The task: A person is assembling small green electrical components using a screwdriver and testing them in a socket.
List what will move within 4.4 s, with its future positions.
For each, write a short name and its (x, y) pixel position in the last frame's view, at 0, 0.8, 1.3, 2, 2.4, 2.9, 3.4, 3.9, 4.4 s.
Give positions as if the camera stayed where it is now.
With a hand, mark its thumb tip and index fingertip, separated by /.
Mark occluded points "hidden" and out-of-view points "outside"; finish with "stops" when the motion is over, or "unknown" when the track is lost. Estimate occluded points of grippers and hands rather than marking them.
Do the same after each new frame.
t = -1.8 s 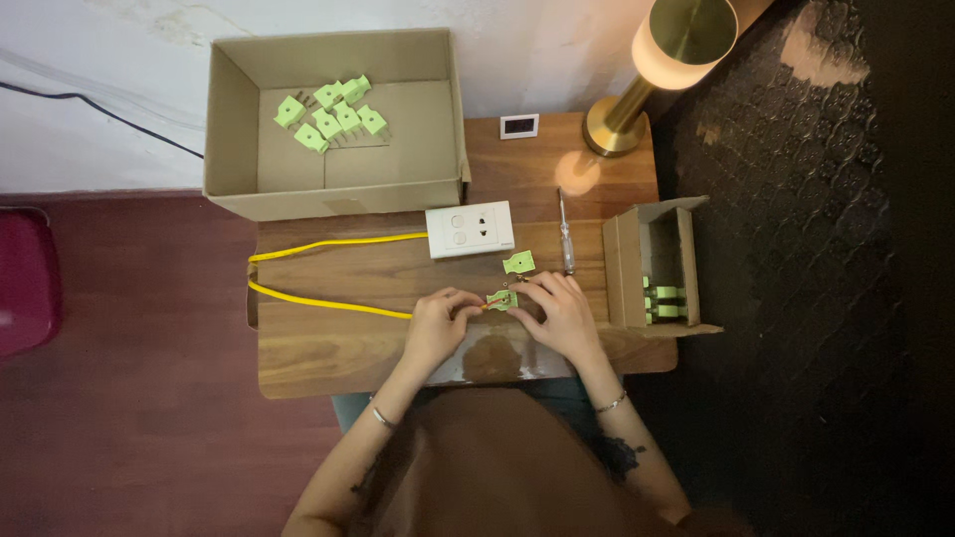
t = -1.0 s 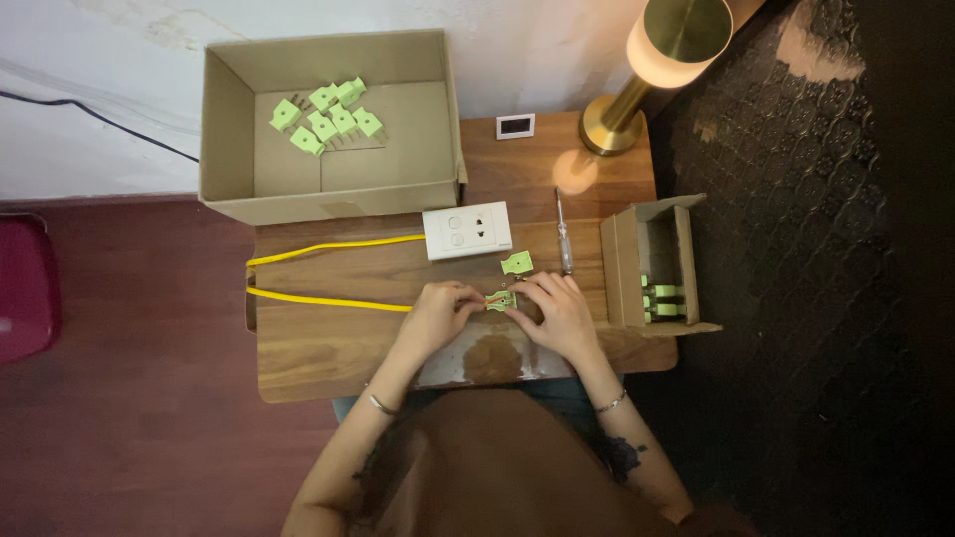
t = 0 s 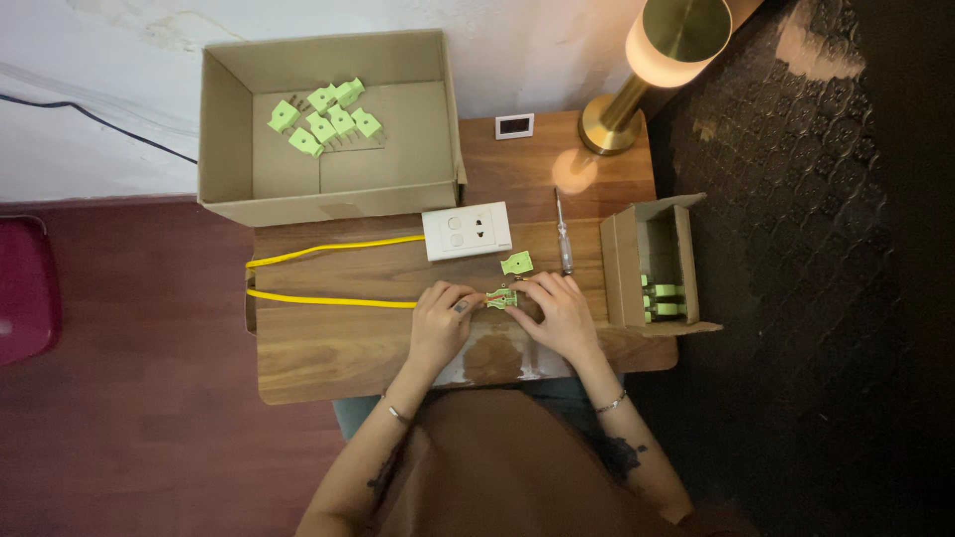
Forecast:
brass plug prong: hidden (523, 280) (523, 290) (513, 298) (513, 300) stops
right hand: (509, 309)/(510, 289) (531, 290)/(529, 284) (529, 294)/(527, 292) (521, 303)/(517, 304) (523, 303)/(518, 307) (521, 307)/(518, 306) (527, 291)/(522, 287) (534, 284)/(531, 280) (525, 293)/(522, 293)

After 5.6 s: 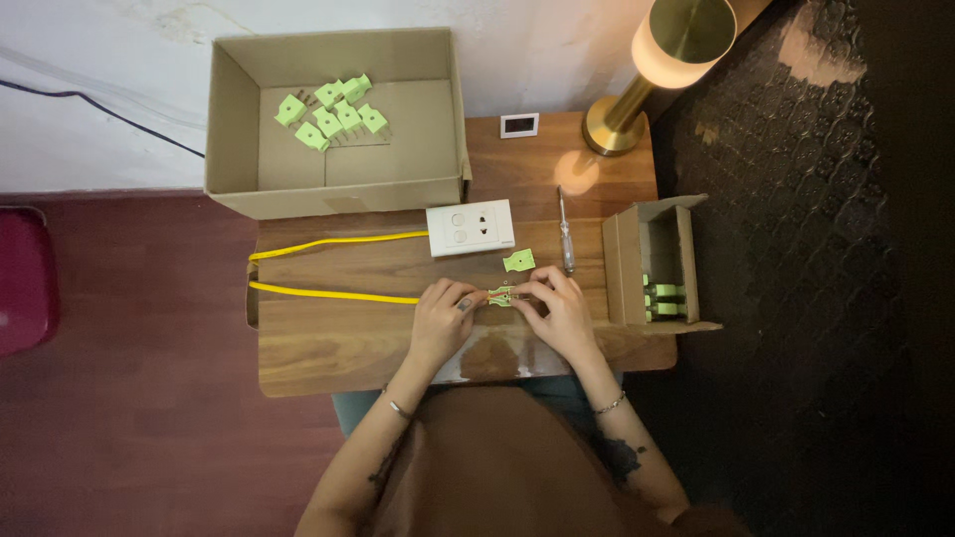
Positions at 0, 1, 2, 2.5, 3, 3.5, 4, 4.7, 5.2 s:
green plug cover: (521, 260) (521, 260) (516, 263) (523, 263) (526, 265) (513, 295) (505, 298) stops
left hand: (480, 298)/(485, 299) (478, 298)/(486, 298) (478, 298)/(485, 298) (480, 298)/(485, 298) (481, 297)/(484, 298) (479, 298)/(485, 299) (482, 298)/(484, 298) (486, 301)/(486, 294) (501, 311)/(502, 297)
right hand: (512, 301)/(514, 292) (513, 302)/(515, 291) (530, 276)/(517, 260) (534, 271)/(527, 253) (526, 280)/(529, 257) (515, 308)/(513, 282) (509, 308)/(504, 284) (507, 312)/(504, 288) (511, 309)/(511, 294)

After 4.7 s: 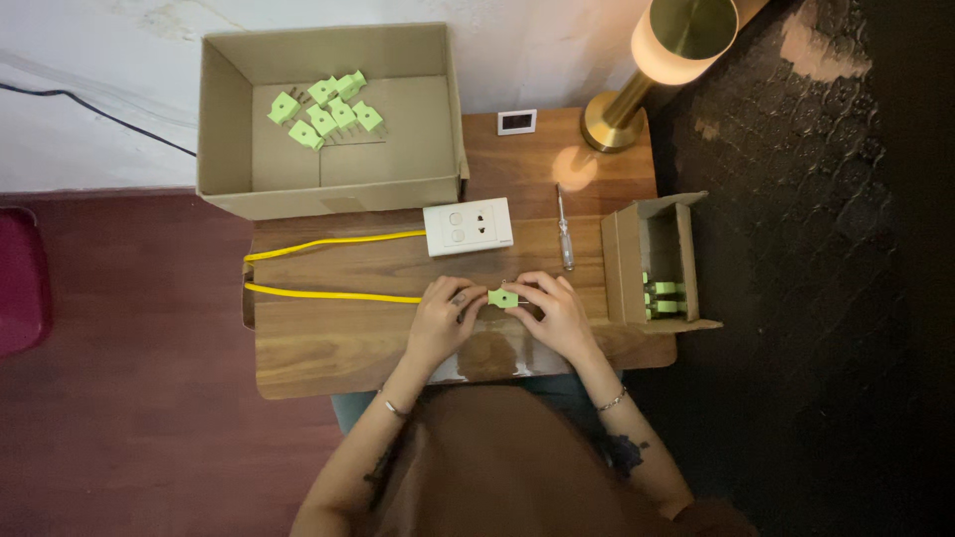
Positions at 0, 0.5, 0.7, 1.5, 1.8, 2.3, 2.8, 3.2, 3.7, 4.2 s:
left hand: (485, 300)/(485, 293) (500, 311)/(502, 296) (501, 309)/(502, 297) (500, 312)/(504, 312) (499, 303)/(504, 300) (502, 287)/(504, 285) (502, 291)/(499, 283) (504, 306)/(505, 298) (498, 311)/(500, 300) (496, 315)/(499, 305)

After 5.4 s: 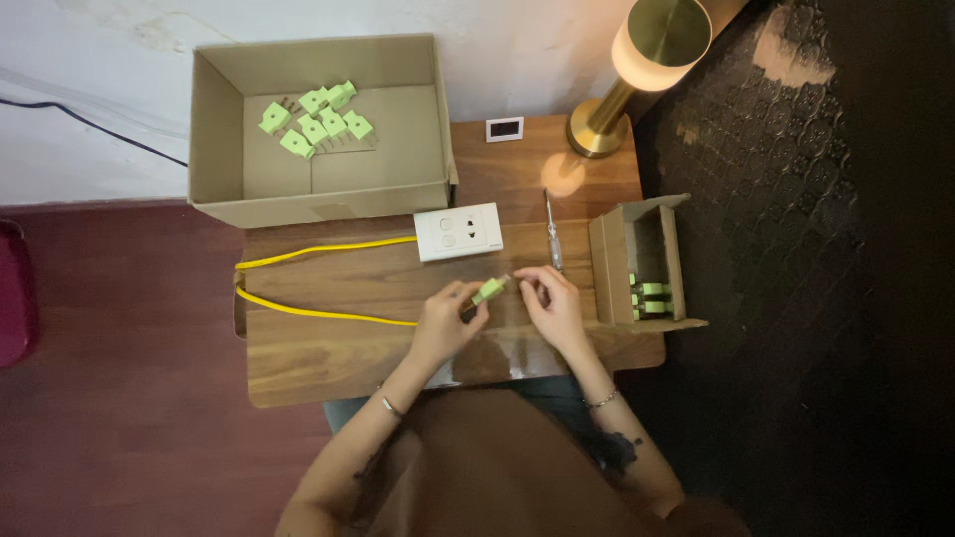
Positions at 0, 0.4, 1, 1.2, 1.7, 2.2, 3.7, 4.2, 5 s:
green plug base: (489, 291) (499, 278) (495, 274) (494, 274) (498, 275) (497, 274) stops
clear-handled screwdriver: (552, 233) (552, 233) (552, 233) (552, 233) (552, 233) (553, 233) (525, 295) stops
left hand: (485, 307)/(486, 289) (498, 291)/(496, 278) (497, 285)/(494, 274) stops
right hand: (523, 286)/(513, 276) (510, 288)/(508, 286) (505, 278)/(504, 279) (501, 279)/(500, 279) (516, 271)/(516, 265) (547, 255)/(560, 244) (535, 312)/(536, 305) (532, 304)/(532, 295) (529, 301)/(532, 294)

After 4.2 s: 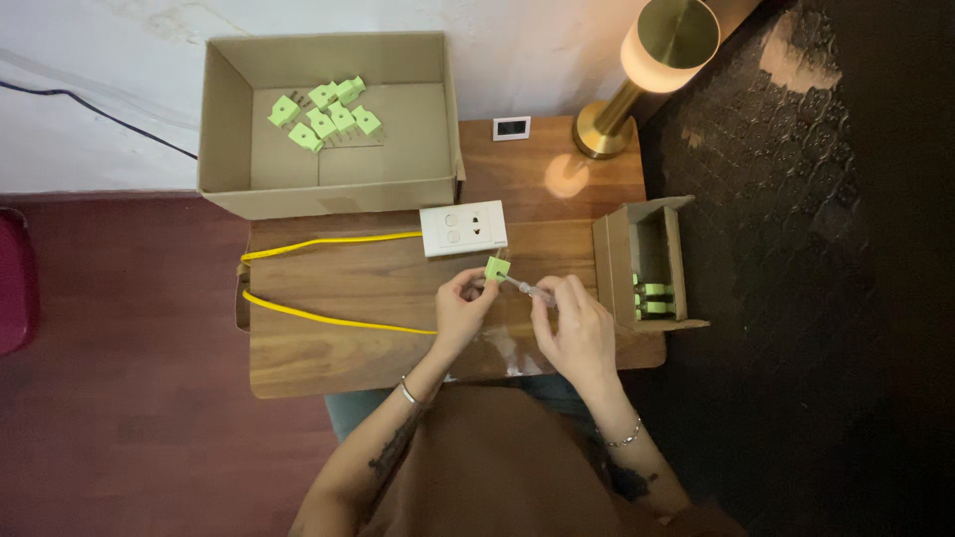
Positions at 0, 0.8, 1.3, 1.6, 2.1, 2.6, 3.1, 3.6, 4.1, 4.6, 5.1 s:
right hand: (539, 300)/(540, 291) (536, 298)/(539, 290) (538, 298)/(539, 290) (531, 297)/(538, 279) (531, 288)/(530, 276) (528, 299)/(526, 294) (525, 286)/(536, 285) (529, 289)/(534, 289) (526, 295)/(531, 291) (523, 285)/(540, 295) (531, 297)/(532, 288)

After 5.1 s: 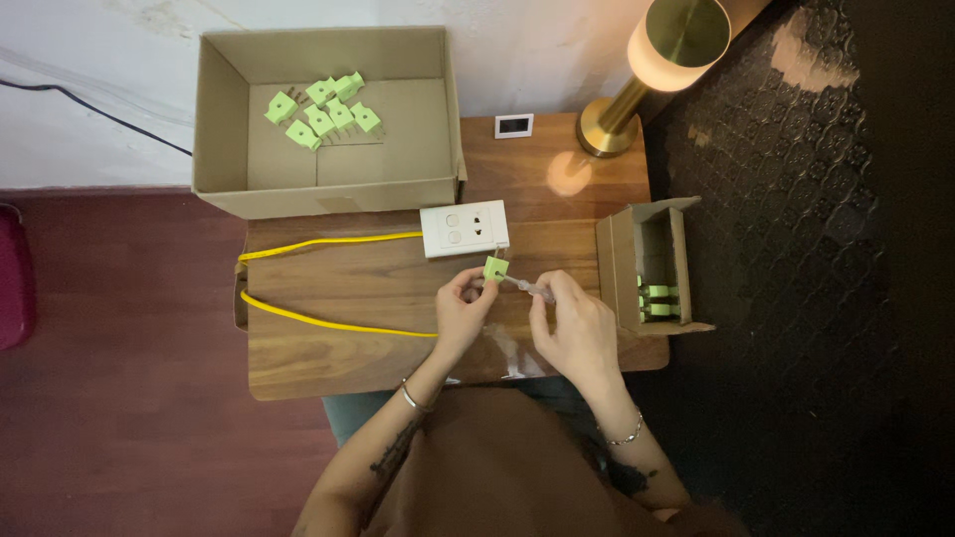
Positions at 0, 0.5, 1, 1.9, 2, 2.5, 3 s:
clear-handled screwdriver: (525, 286) (521, 285) (526, 286) (524, 284) (523, 285) (524, 284) (553, 286)
right hand: (535, 301)/(537, 292) (527, 293)/(535, 296) (530, 297)/(541, 289) (528, 291)/(541, 293) (529, 290)/(542, 294) (526, 286)/(547, 292) (558, 283)/(561, 291)

